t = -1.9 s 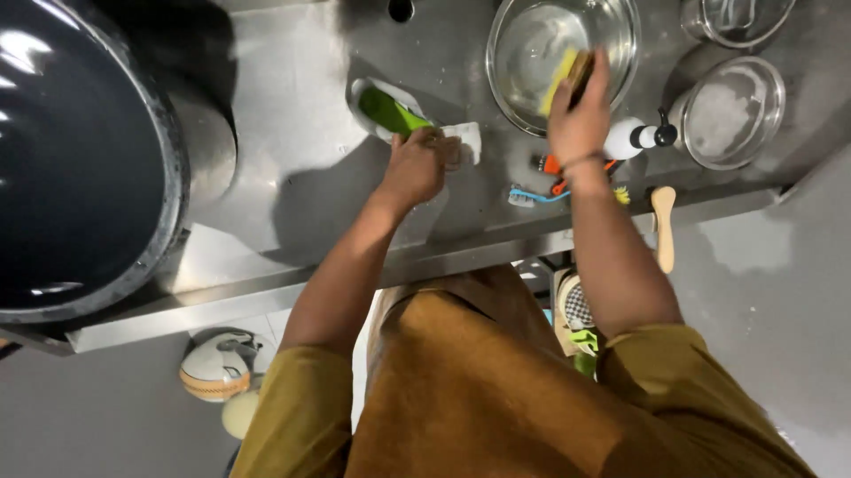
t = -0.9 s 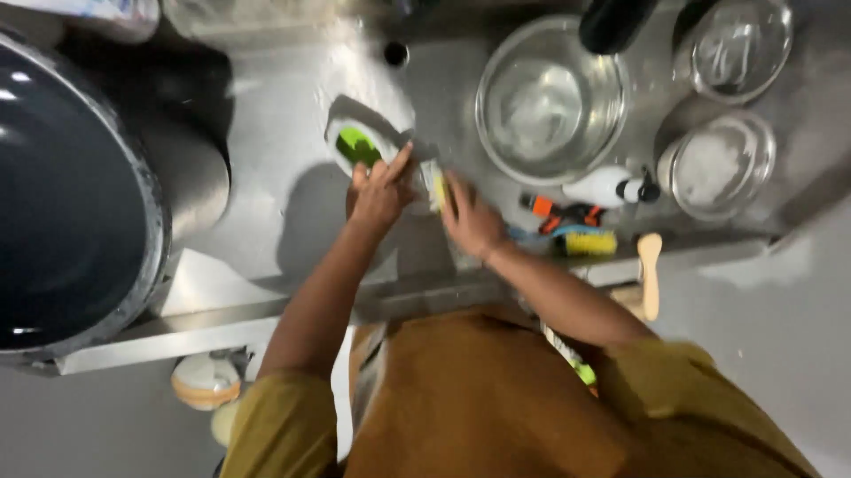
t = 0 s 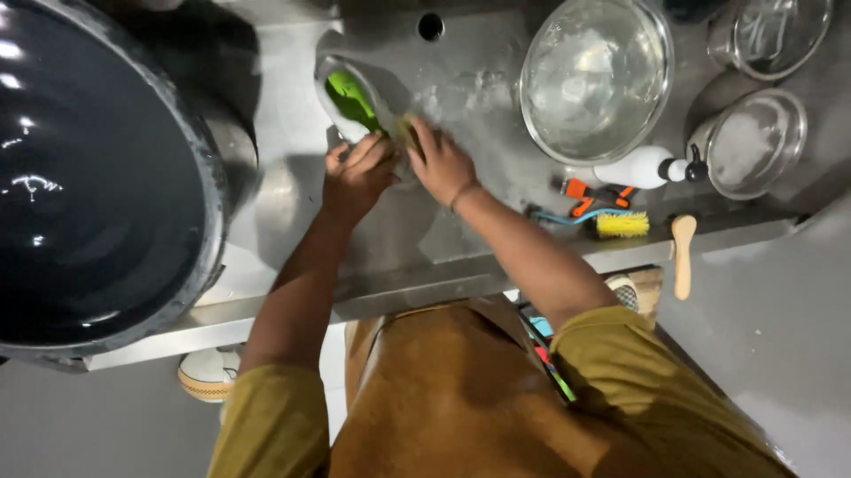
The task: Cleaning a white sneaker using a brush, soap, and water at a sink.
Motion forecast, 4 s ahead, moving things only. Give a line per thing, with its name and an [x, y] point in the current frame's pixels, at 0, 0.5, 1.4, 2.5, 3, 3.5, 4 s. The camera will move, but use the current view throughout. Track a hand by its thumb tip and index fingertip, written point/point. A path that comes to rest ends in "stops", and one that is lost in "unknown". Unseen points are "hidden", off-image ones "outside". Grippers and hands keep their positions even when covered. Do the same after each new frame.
wooden block brush with yellow bristles: [410, 135] [446, 195] [430, 124] [439, 179] [556, 82] [444, 132] [426, 177]
left hand: [400, 176]/[402, 155] [398, 162]/[404, 144] [430, 170]/[410, 136] [419, 182]/[402, 138] [416, 175]/[407, 140] [410, 173]/[414, 146] [410, 171]/[412, 145]
right hand: [427, 153]/[432, 121] [444, 179]/[452, 148] [442, 131]/[453, 94] [437, 184]/[442, 153] [539, 94]/[567, 69] [428, 159]/[444, 138] [426, 167]/[440, 137]

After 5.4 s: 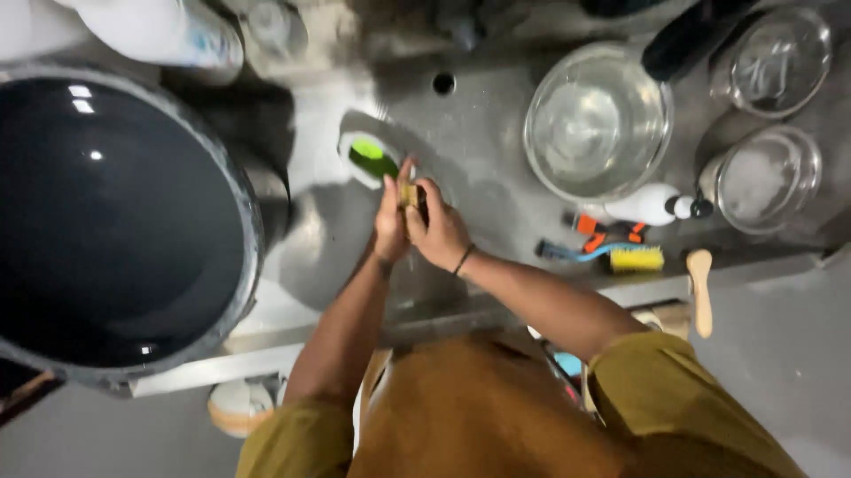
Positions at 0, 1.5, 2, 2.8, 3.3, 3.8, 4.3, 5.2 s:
white sneaker with green insole: [383, 165] [388, 182] [407, 190] [404, 175] [413, 182] [405, 182] stops
wooden block brush with yellow bristles: [412, 197] [411, 198] [581, 138] [466, 226] [582, 120] [463, 235] [428, 204] [476, 222]
left hand: [390, 176]/[412, 161] [389, 178]/[415, 162] [445, 213]/[456, 185] [403, 176]/[431, 158] [426, 207]/[428, 189] [425, 200]/[420, 194] [417, 196]/[419, 199] [441, 199]/[426, 202]
right hand: [421, 177]/[432, 161] [420, 193]/[424, 175] [574, 138]/[597, 109] [466, 214]/[471, 190] [564, 141]/[585, 118] [454, 227]/[455, 202] [441, 225]/[440, 198] [468, 222]/[471, 195]

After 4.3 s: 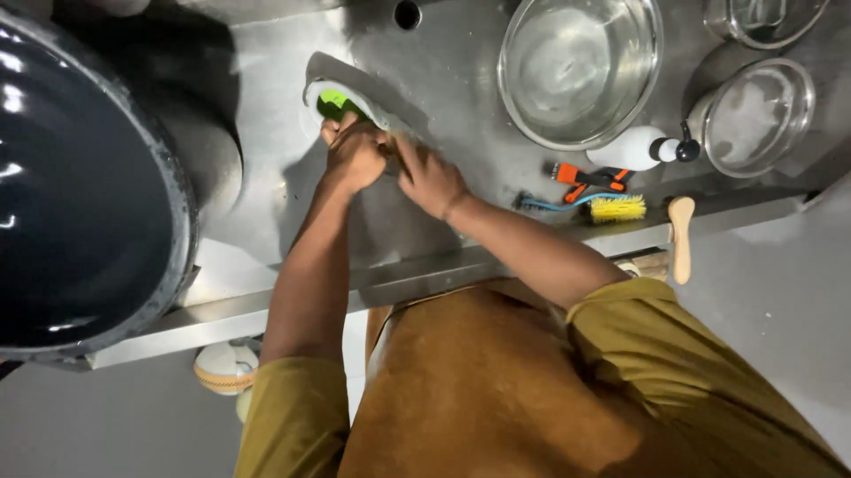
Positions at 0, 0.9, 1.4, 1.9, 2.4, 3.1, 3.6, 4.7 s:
white sneaker with green insole: [364, 122] [369, 122] [366, 122] [362, 120] [364, 127] [419, 132] [420, 136] [414, 130]
wooden block brush with yellow bristles: [398, 154] [451, 173] [428, 151] [531, 62] [434, 166] [484, 191] stops
left hand: [386, 146]/[388, 148] [412, 147]/[395, 152] [402, 145]/[393, 149] [419, 172]/[412, 142] [426, 183]/[418, 146] [453, 136]/[448, 124] [491, 109]/[486, 90] [387, 141]/[389, 133]
right hand: [412, 177]/[410, 147] [443, 174]/[445, 143] [433, 170]/[436, 145] [515, 79]/[531, 44] [443, 173]/[448, 148] [580, 37]/[567, 48] [555, 40]/[546, 52] [539, 89]/[536, 71]

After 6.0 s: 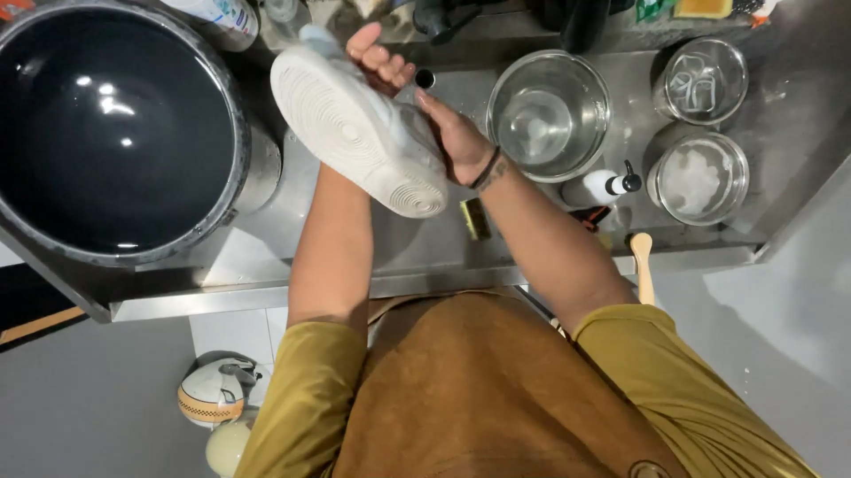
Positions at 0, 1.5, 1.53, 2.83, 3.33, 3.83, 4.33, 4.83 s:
white sneaker with green insole: [362, 126] [379, 120] [379, 127] [365, 163] [393, 187] [426, 216] [413, 212] [413, 212]
lime green cloth: [613, 389] [613, 389] [613, 389] [613, 389] [614, 380] [685, 447] outside outside
left hand: [340, 49]/[330, 40] [348, 145]/[348, 134] [356, 154]/[353, 144] [356, 215]/[347, 202] unknown
right hand: [423, 89]/[393, 106] [469, 189]/[456, 187] [462, 205]/[453, 201] [459, 279]/[470, 264] [626, 388]/[621, 363] [678, 446]/[671, 436] outside outside

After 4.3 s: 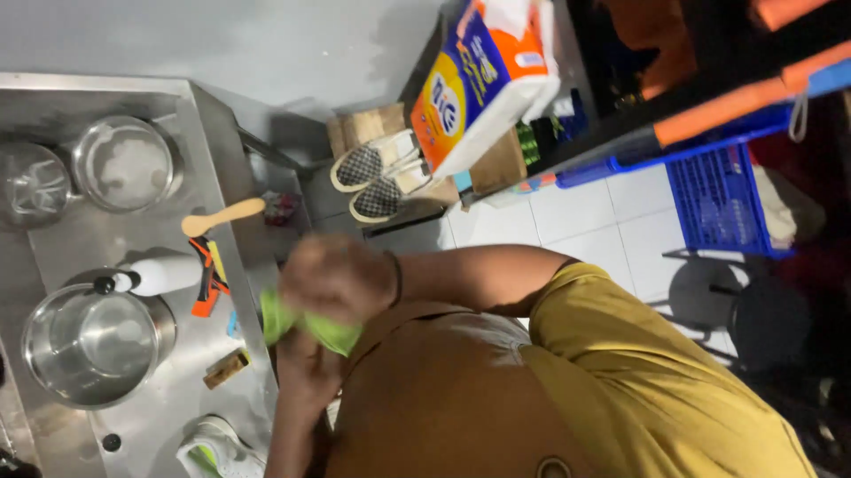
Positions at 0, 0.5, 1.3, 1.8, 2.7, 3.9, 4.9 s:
lime green cloth: [308, 323] [274, 386] [471, 423] [476, 373] [346, 374] [390, 135] [391, 140]
white paper tissue: hidden hidden hidden hidden hidden [558, 40] [529, 164]
left hand: [338, 333]/[330, 302] [341, 396]/[354, 393] outside/[454, 458] [531, 375]/[523, 358] [367, 327]/[351, 320] [404, 160]/[394, 155] [511, 151]/[534, 67]
right hand: [292, 319]/[282, 305] outside [538, 362]/[511, 353] outside/[600, 434] [392, 449]/[366, 409] [551, 97]/[567, 71] [563, 152]/[558, 147]

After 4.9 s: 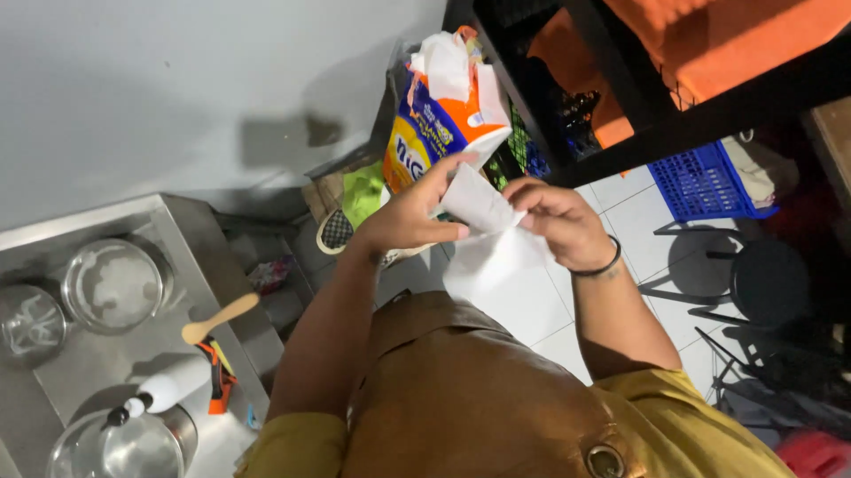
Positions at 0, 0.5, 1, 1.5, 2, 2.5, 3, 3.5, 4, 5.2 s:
white paper tissue: [487, 239] [347, 365] outside outside outside outside outside outside outside outside
left hand: [468, 230]/[472, 150] [304, 368]/[290, 345] outside outside outside outside outside outside outside outside
right hand: [515, 223]/[510, 220] [375, 310]/[347, 296] outside outside outside outside outside outside outside outside

